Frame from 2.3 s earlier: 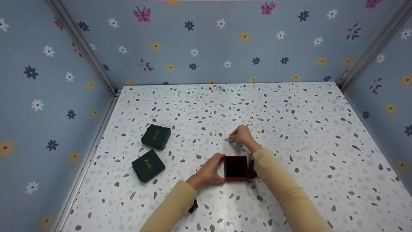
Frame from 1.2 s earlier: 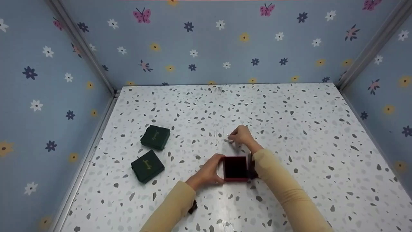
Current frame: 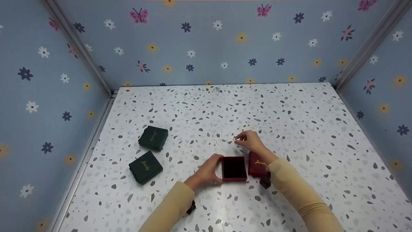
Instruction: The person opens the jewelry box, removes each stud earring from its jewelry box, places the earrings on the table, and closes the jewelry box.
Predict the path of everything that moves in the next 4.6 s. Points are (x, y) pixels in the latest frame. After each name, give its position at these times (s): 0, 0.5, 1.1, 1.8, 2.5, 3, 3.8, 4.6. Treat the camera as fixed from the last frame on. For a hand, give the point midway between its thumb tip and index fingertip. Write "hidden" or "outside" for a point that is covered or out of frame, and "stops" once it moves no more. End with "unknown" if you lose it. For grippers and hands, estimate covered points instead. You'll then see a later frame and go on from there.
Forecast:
red jewelry box lid with gold lettering: (258, 166) (258, 166) (258, 166) (258, 165) (257, 165) (257, 164) (255, 164) (248, 166)
right hand: (231, 137) (235, 143) (241, 149) (247, 156) (248, 161) (248, 160) (246, 160) (240, 162)

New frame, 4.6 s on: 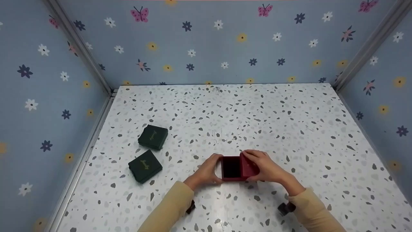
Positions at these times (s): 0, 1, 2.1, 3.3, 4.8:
red jewelry box lid with gold lettering: (248, 166) (236, 166) (230, 168) stops
right hand: (240, 162) (227, 163) (221, 164) stops

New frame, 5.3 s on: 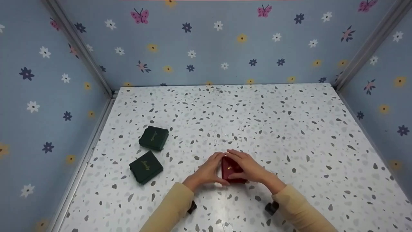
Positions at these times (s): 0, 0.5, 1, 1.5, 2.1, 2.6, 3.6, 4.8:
red jewelry box base: hidden (237, 180) (237, 180) (238, 181) (236, 180) (227, 174) (207, 160) (194, 149)
red jewelry box lid with gold lettering: (232, 169) (235, 168) (236, 168) (238, 169) (235, 168) (225, 161) (205, 149) (192, 139)
left hand: (223, 165) (228, 166) (231, 166) (230, 165) (227, 165) (218, 160) (198, 148) (185, 138)
right hand: (223, 161) (231, 155) (238, 153) (240, 151) (242, 151) (243, 150) (248, 138) (252, 128)

